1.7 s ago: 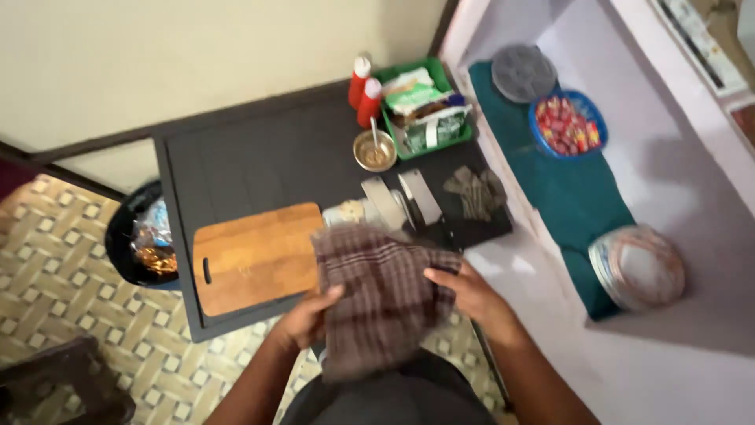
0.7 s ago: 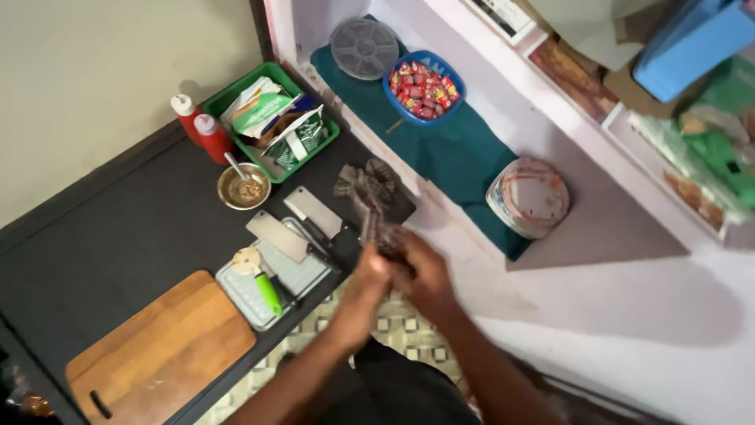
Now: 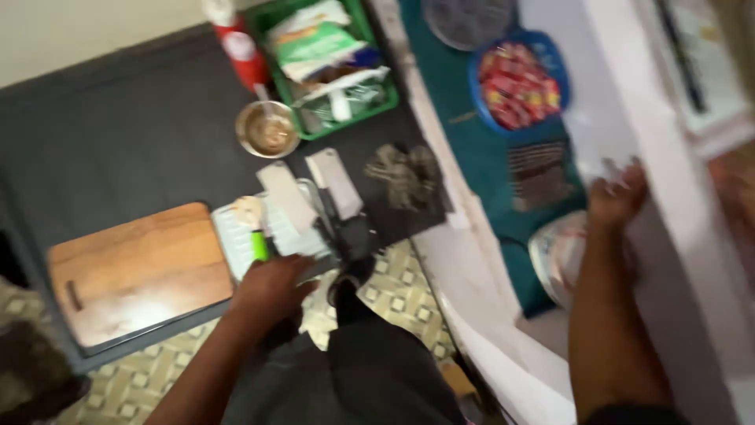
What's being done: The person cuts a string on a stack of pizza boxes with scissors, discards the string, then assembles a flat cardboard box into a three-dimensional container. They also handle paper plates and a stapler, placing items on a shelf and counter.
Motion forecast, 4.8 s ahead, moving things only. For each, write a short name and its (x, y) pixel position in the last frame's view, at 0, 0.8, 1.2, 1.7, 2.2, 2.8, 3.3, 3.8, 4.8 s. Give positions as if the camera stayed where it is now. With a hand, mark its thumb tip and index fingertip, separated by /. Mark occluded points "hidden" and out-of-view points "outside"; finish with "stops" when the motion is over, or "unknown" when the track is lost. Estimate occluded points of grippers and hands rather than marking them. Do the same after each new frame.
crumpled grey rag: (403, 176) (308, 174) (70, 305) outside (149, 109) (369, 162) (406, 225) hidden hidden
left hand: (314, 285)/(312, 261) (131, 336)/(108, 303) (109, 351)/(124, 313) (91, 353)/(93, 307) (135, 353)/(126, 314) (208, 292)/(204, 278) (403, 408)/(449, 397) outside outside
right hand: (606, 177)/(624, 160) (324, 190)/(332, 161) (119, 323)/(97, 316) (1, 242)/outside (168, 146)/(177, 142) (393, 186)/(405, 165) (466, 408)/(476, 392) outside outside

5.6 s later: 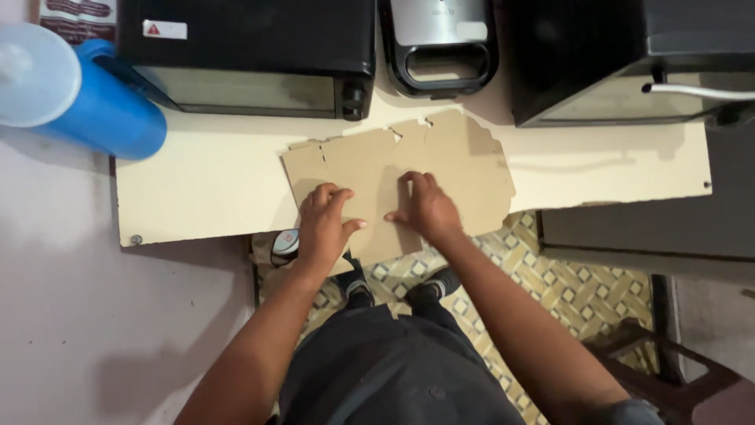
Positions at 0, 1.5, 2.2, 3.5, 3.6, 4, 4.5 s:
foldable brown cardboard box: (395, 189) (436, 185) (428, 194) (433, 188) (435, 187) (413, 188) (415, 186)
left hand: (364, 227)/(350, 194) (402, 223)/(400, 214) (392, 245)/(390, 206) (452, 219)/(443, 208) (454, 203)/(444, 167) (430, 161)/(434, 144) (421, 195)/(435, 174)
right hand: (387, 216)/(409, 175) (430, 210)/(448, 173) (487, 231)/(478, 213) (497, 173)/(492, 167) (494, 182)/(487, 171) (484, 166)/(478, 141) (484, 178)/(467, 157)

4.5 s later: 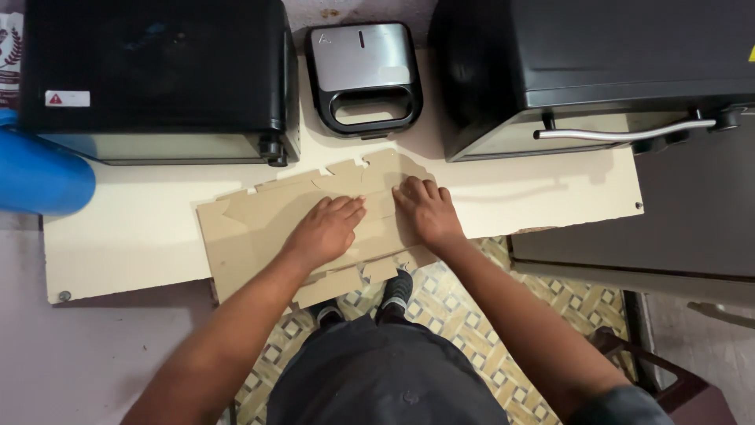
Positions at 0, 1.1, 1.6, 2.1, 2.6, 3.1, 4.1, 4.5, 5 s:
foldable brown cardboard box: (324, 230) (331, 233) (335, 233) (334, 231) (334, 229) (336, 227) (354, 222) (345, 225) (338, 225)
left hand: (348, 232)/(362, 210) (334, 220)/(330, 196) (340, 228)/(322, 189) (339, 229)/(318, 185) (333, 227)/(337, 208) (289, 223)/(285, 183) (257, 228)/(254, 202) (248, 239)/(229, 179) (237, 225)/(237, 216)
right hand: (412, 212)/(394, 191) (400, 196)/(391, 183) (356, 202)/(342, 167) (356, 203)/(346, 177) (365, 222)/(345, 204) (361, 197)/(354, 189) (309, 258)/(306, 215) (283, 239)/(272, 207) (272, 224)/(263, 210)

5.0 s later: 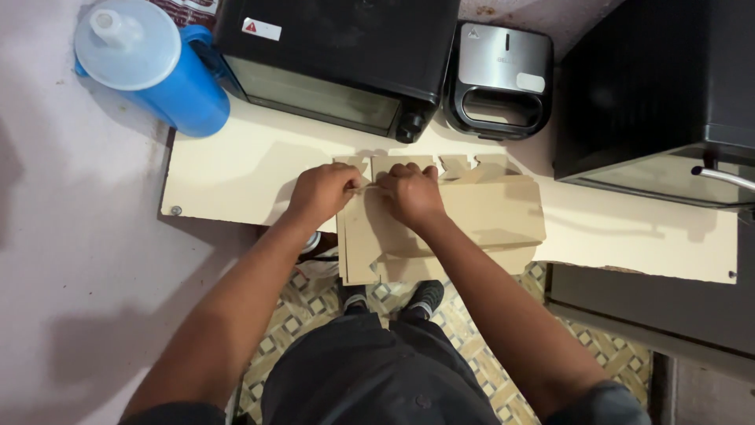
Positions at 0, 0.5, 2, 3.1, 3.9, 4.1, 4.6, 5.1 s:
foldable brown cardboard box: (448, 215) (448, 208) (436, 199) (448, 197) (450, 182) (439, 180) (444, 184) (435, 189)
left hand: (353, 190)/(356, 182) (336, 218)/(352, 195) (367, 237)/(350, 227) (427, 224)/(425, 222) (429, 221)/(436, 209) (428, 220)/(436, 214) (432, 203)/(428, 188) (391, 182)/(402, 179)
right hand: (386, 198)/(380, 183) (377, 195)/(377, 183) (389, 234)/(391, 231) (486, 228)/(498, 211) (460, 222)/(464, 215) (456, 227)/(448, 217) (465, 249)/(454, 217) (421, 187)/(425, 150)

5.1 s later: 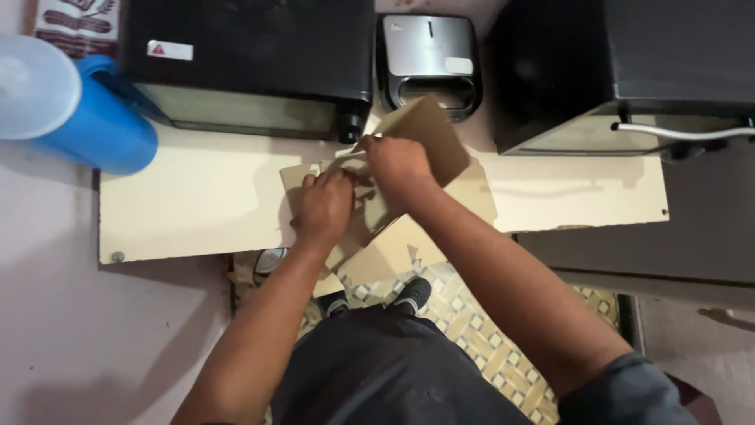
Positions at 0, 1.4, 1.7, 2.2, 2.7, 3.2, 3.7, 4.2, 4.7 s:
foldable brown cardboard box: (389, 183) (387, 191) (383, 199) (390, 209) (275, 198) (245, 20) (250, 27) stops
left hand: (345, 184)/(355, 179) (346, 187)/(351, 185) (331, 226)/(307, 195) (320, 269)/(244, 257) (235, 239)/(243, 201) (256, 142)/(256, 134) (286, 131)/(287, 116) (263, 158)/(273, 147) (425, 228)/(426, 219)
right hand: (375, 184)/(372, 147) (375, 178)/(367, 170) (411, 221)/(434, 212) (438, 176)/(442, 153) (332, 141)/(312, 141) (344, 25)/outside (360, 72)/(371, 32) (444, 112)/(467, 107) (478, 162)/(468, 151)

